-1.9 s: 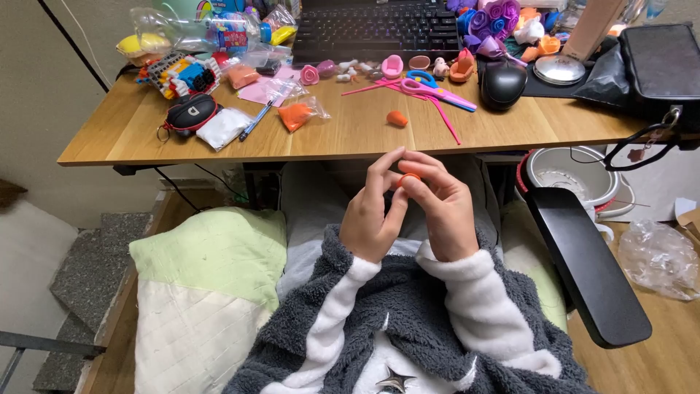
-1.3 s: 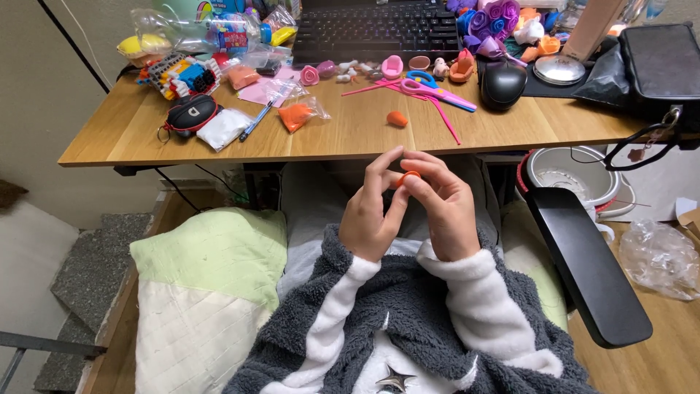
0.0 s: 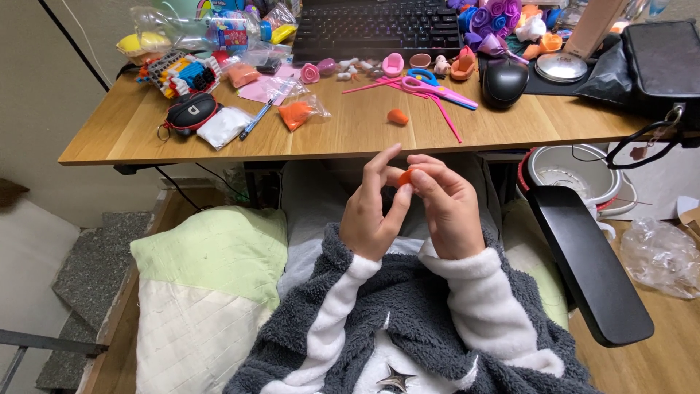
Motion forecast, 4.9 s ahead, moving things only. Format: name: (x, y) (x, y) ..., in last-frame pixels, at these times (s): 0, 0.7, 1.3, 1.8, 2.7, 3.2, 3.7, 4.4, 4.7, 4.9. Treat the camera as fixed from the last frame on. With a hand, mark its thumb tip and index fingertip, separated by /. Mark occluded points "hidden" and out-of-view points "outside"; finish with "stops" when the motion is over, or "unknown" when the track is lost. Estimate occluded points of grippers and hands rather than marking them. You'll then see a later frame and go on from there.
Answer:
orange clay petal: (405, 177) (409, 167) (438, 158) (448, 159) (433, 172) (429, 173) (425, 175) (424, 177) (423, 177) (429, 173)
orange clay rosebud: (398, 116) (398, 116) (397, 121) (396, 125) (413, 135) (405, 134) (399, 140) stops
left hand: (404, 187)/(397, 146) (389, 178)/(388, 139) (411, 110)/(408, 113) (407, 133)/(407, 114) (419, 162)/(428, 150) (420, 165)/(423, 150) (390, 155)/(379, 158) (405, 159)/(399, 142) stops
right hand: (413, 173)/(409, 166) (409, 172)/(407, 164) (436, 160)/(433, 152) (448, 162)/(441, 152) (433, 173)/(421, 170) (430, 175)/(419, 170) (424, 174)/(412, 172) (423, 176)/(412, 173) (423, 175)/(411, 172) (426, 170)/(415, 167)

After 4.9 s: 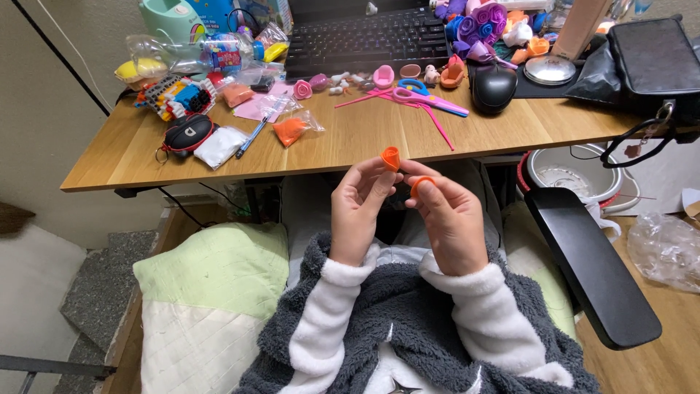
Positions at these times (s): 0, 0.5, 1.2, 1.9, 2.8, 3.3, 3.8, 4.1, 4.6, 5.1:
orange clay petal: (421, 184) (427, 184) (432, 182) (431, 183) (436, 180) (433, 184) (426, 183) (424, 185) (417, 185) (413, 187)
orange clay rosebud: (390, 158) (403, 170) (410, 176) (413, 176) (417, 180) (419, 179) (418, 175) (417, 174) stops
left hand: (393, 174)/(389, 156) (408, 185)/(408, 171) (417, 192)/(413, 180) (419, 192)/(414, 180) (425, 198)/(417, 185) (419, 195)/(423, 185) (411, 190)/(419, 181) (408, 189)/(417, 178) (402, 184)/(416, 174) (396, 185)/(415, 173)
right hand: (418, 182)/(407, 179) (422, 186)/(420, 182) (425, 183)/(434, 178) (424, 185)/(434, 181) (428, 182)/(439, 179) (430, 184)/(437, 184) (421, 189)/(428, 185) (417, 188)/(427, 183) (413, 188)/(421, 183) (410, 191)/(422, 181)

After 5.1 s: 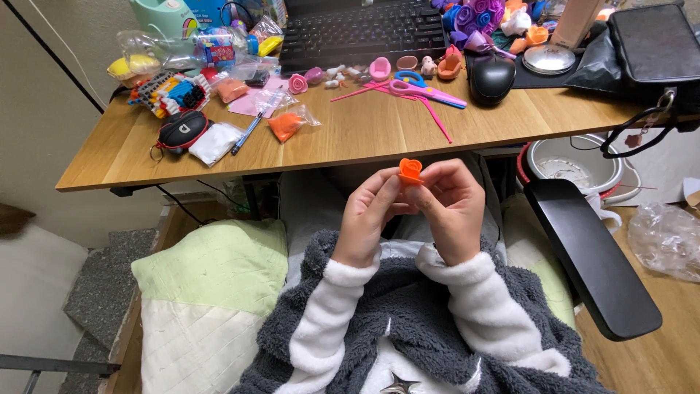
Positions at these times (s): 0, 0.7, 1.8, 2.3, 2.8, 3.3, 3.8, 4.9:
orange clay petal: (411, 181) (402, 191) (390, 196) hidden hidden hidden hidden hidden
orange clay rosebud: (410, 170) (407, 181) (397, 187) (393, 195) (395, 188) (386, 182) (389, 146) (375, 129)
left hand: (393, 179)/(413, 167) (386, 181)/(414, 171) (378, 181)/(408, 186) (378, 176)/(408, 187) (376, 177)/(406, 183) (366, 173)/(396, 179) (351, 161)/(387, 169) (307, 139)/(298, 119)
right hand: (408, 185)/(420, 174) (401, 193)/(413, 170) (395, 197)/(401, 176) (391, 196)/(399, 178) (391, 193)/(399, 174) (387, 188)/(393, 169) (388, 162)/(398, 143) (386, 132)/(392, 121)

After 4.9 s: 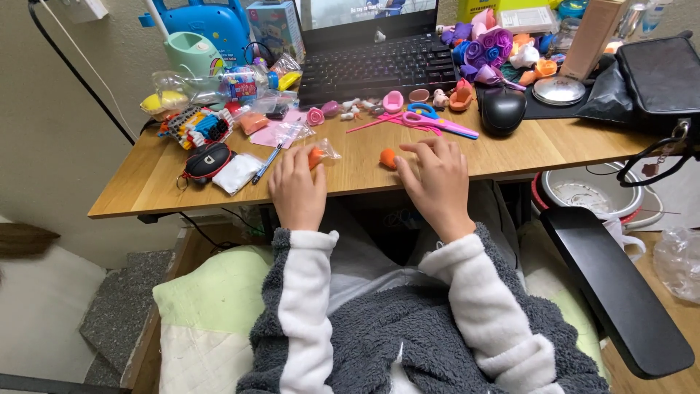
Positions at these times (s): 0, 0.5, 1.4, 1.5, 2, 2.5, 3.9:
small clear bag of bright orange clay: (316, 155) (378, 184) (398, 193) (400, 195) (400, 200) (396, 207) (397, 209)
left hand: (322, 167)/(314, 149) (383, 196)/(375, 179) (395, 205)/(393, 192) (396, 208)/(395, 193) (400, 208)/(400, 199) (402, 215)/(393, 178) (400, 209)/(401, 192)
right hand: (398, 161)/(404, 150) (401, 181)/(395, 171) (414, 201)/(408, 212) (407, 203)/(403, 208) (403, 210)/(404, 205) (407, 207)/(407, 219) (410, 205)/(408, 215)

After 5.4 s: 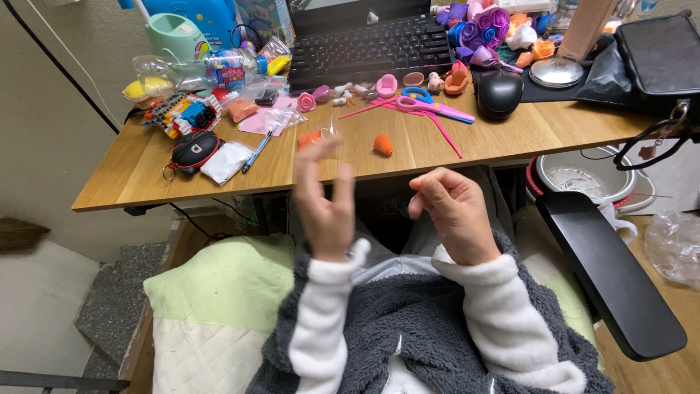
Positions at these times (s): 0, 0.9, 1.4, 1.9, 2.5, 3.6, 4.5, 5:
small pinch of orange clay: (416, 183) (419, 187) (401, 189) (407, 189) (415, 190) hidden hidden hidden
left hand: (343, 165)/(338, 141) (410, 186)/(416, 182) (393, 177)/(407, 189) (421, 195)/(412, 179) (408, 189)/(414, 182) (415, 198)/(426, 174) (347, 183)/(390, 146) (363, 187)/(397, 158)
right hand: (425, 181)/(415, 183) (425, 192)/(417, 174) (401, 199)/(401, 177) (426, 182)/(411, 210) (425, 186)/(404, 206) (418, 184)/(406, 204) (353, 241)/(347, 160) (375, 256)/(366, 164)

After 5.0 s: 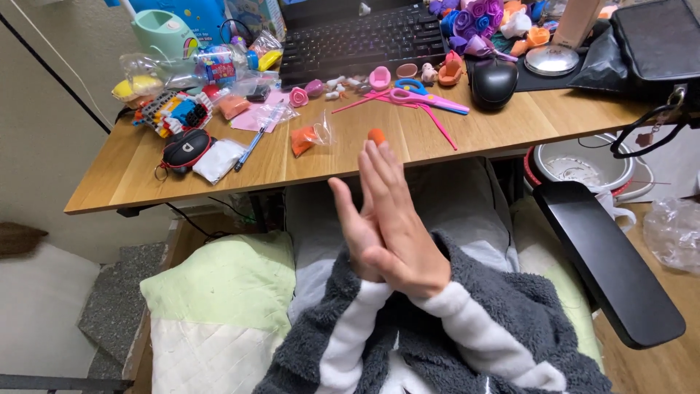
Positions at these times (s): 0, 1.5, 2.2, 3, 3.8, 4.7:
left hand: (358, 182)/(393, 151) (319, 116)/(373, 89) (362, 118)/(420, 88) (346, 117)/(412, 91) (341, 130)/(399, 106) (343, 119)/(388, 126)
right hand: (370, 253)/(360, 158) (355, 135)/(367, 73) (362, 142)/(370, 74) (358, 151)/(369, 92) (362, 141)/(372, 70) (371, 155)/(377, 93)

